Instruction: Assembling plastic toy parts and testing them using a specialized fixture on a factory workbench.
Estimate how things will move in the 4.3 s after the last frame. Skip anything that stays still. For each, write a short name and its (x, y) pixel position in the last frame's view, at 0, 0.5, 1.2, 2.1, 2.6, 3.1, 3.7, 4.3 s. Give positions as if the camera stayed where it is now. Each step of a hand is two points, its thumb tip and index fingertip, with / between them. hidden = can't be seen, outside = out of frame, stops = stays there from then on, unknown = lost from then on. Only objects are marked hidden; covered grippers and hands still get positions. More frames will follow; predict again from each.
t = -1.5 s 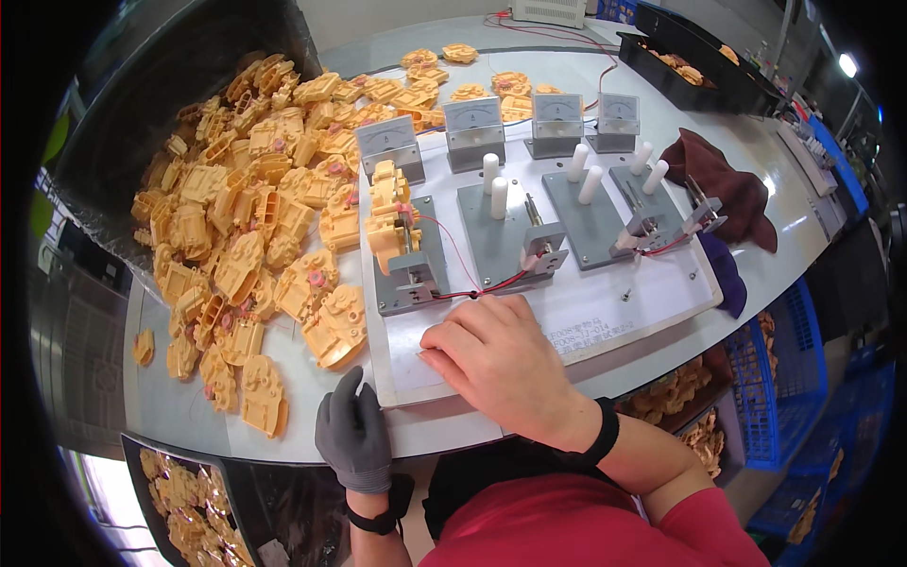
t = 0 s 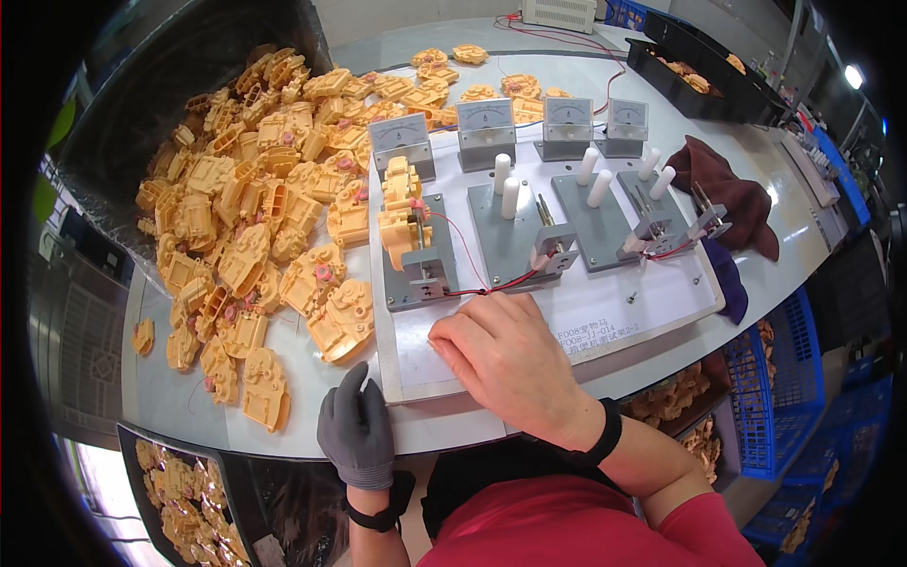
left hand: (369, 389)/(360, 366) (350, 389)/(342, 362) (363, 386)/(355, 364) (369, 390)/(361, 366) (369, 390)/(361, 367) (355, 390)/(345, 368) (353, 392)/(342, 373) (359, 391)/(343, 376)
right hand: (446, 344)/(450, 338) (434, 350)/(443, 339) (440, 352)/(446, 341) (446, 354)/(444, 346) (445, 353)/(443, 343) (429, 356)/(439, 347) stops

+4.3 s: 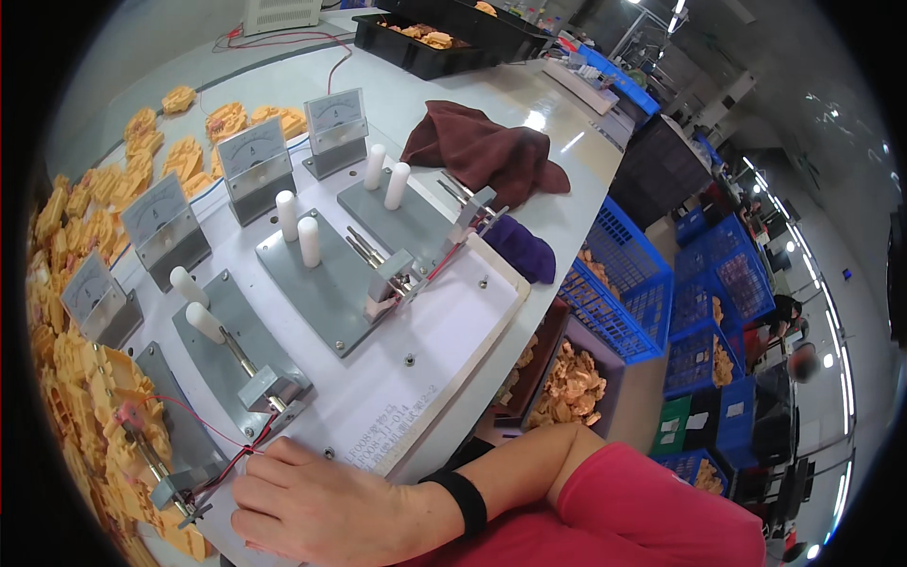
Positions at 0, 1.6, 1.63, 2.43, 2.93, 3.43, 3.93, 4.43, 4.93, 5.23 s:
left hand: outside/(226, 559) (164, 531)/(112, 488) (154, 516)/(99, 466) (130, 485)/(97, 425) (127, 476)/(93, 415) (124, 481)/(92, 416) (125, 483)/(96, 422) (130, 503)/(89, 439) (142, 494)/(102, 428) (142, 494)/(101, 430)
right hand: (264, 541)/(265, 525) (248, 535)/(198, 474) (247, 537)/(195, 475) (254, 523)/(244, 512) (261, 527)/(244, 515) (260, 528)/(246, 516) (262, 528)/(242, 514) (262, 540)/(247, 530) (266, 526)/(260, 519) (262, 520)/(255, 515)

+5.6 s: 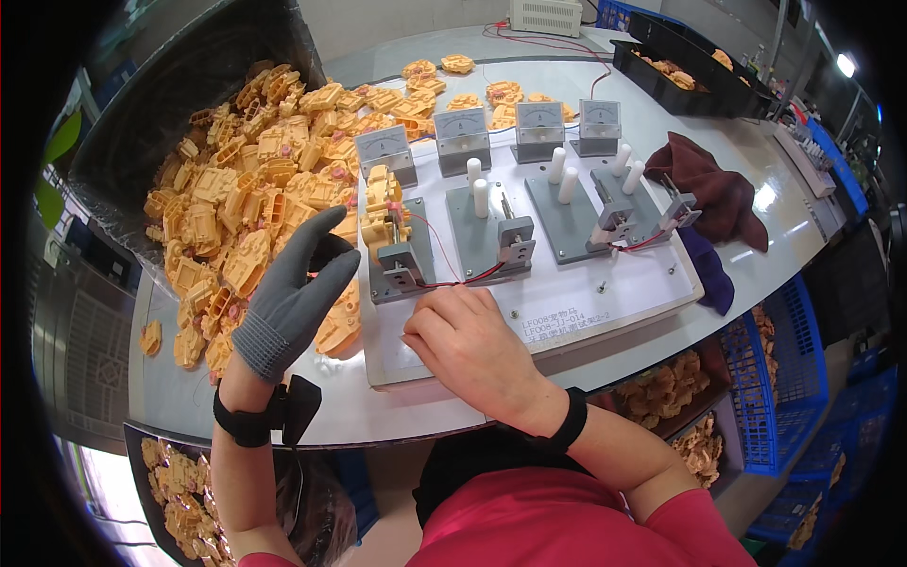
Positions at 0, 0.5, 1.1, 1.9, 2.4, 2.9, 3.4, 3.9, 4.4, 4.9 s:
right hand: (415, 342)/(418, 331) (413, 336)/(421, 325) (412, 337)/(420, 326) (411, 335)/(419, 325) (413, 336)/(421, 327) (412, 340)/(419, 330) (407, 341)/(416, 324) (417, 323)/(429, 278) (422, 321)/(424, 252) (423, 326)/(421, 263)

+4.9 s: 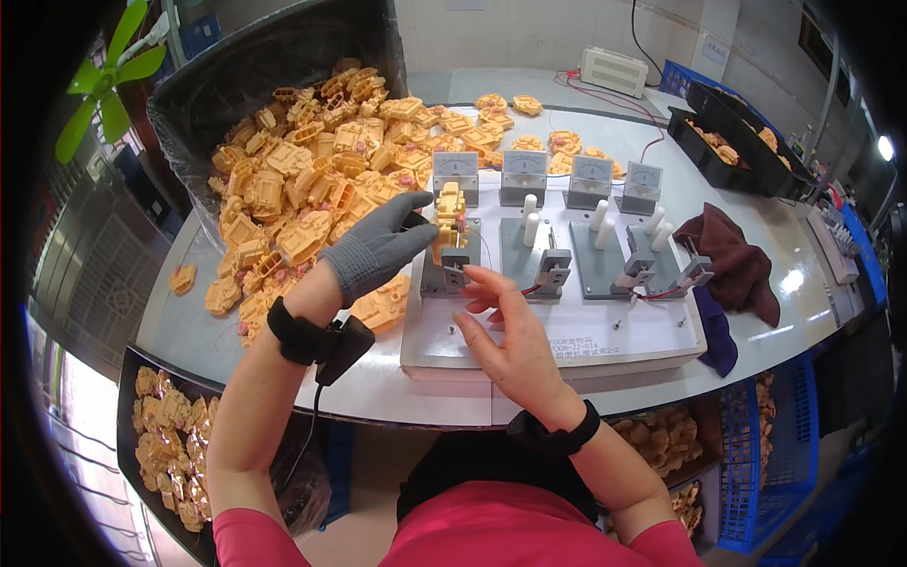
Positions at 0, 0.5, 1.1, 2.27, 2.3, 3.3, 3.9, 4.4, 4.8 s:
yellow plastic toy gearbox: (449, 220) (449, 220) (449, 220) (448, 220) (448, 220) (445, 220) (446, 220) (431, 167) (604, 470)
left hand: (434, 228)/(428, 199) (430, 229)/(425, 202) (435, 222)/(429, 195) (457, 194)/(437, 186) (456, 193)/(435, 185) (449, 192)/(430, 186) (474, 198)/(448, 184) (405, 148)/(414, 113) (527, 422)/(549, 353)
right hand: (460, 324)/(472, 270) (464, 319)/(481, 288) (462, 315)/(476, 269) (457, 314)/(464, 271) (460, 312)/(469, 275) (448, 319)/(474, 280) (443, 307)/(461, 265) (446, 334)/(477, 274) (610, 469)/(590, 463)

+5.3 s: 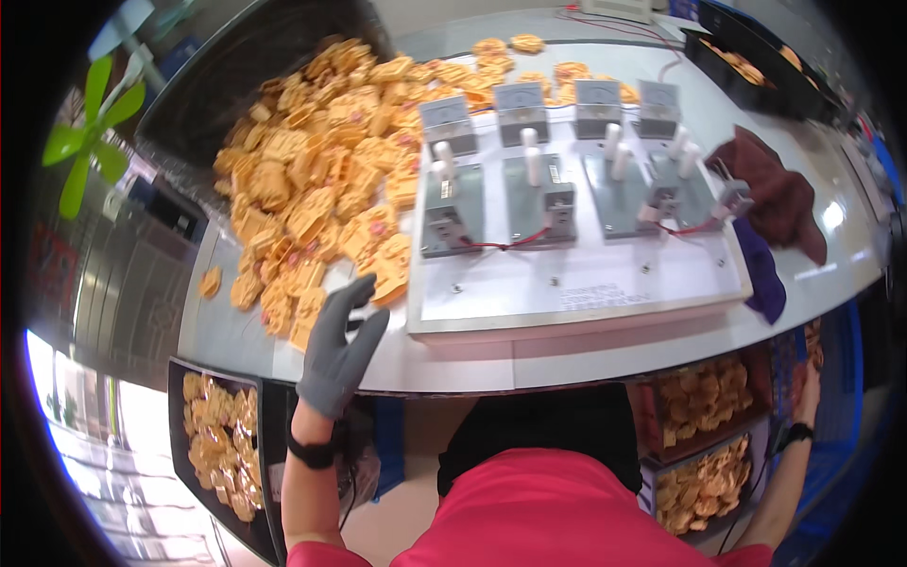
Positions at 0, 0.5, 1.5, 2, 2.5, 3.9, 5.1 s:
yellow plastic toy gearbox: (387, 269) (396, 261) (347, 301) (369, 313) (373, 324) (338, 200) (432, 174)
left hand: (383, 318)/(369, 279) (410, 295)/(388, 236) (386, 340)/(342, 265) (370, 324)/(368, 279) (379, 337)/(372, 293) (316, 235)/(304, 177) (377, 196)/(378, 163)
right hand: (809, 362)/(802, 358) (652, 429)/(641, 416) (418, 377)/(406, 307) (401, 345)/(381, 300) (386, 345)/(369, 306) (451, 271)/(447, 232) (450, 272)/(455, 251)

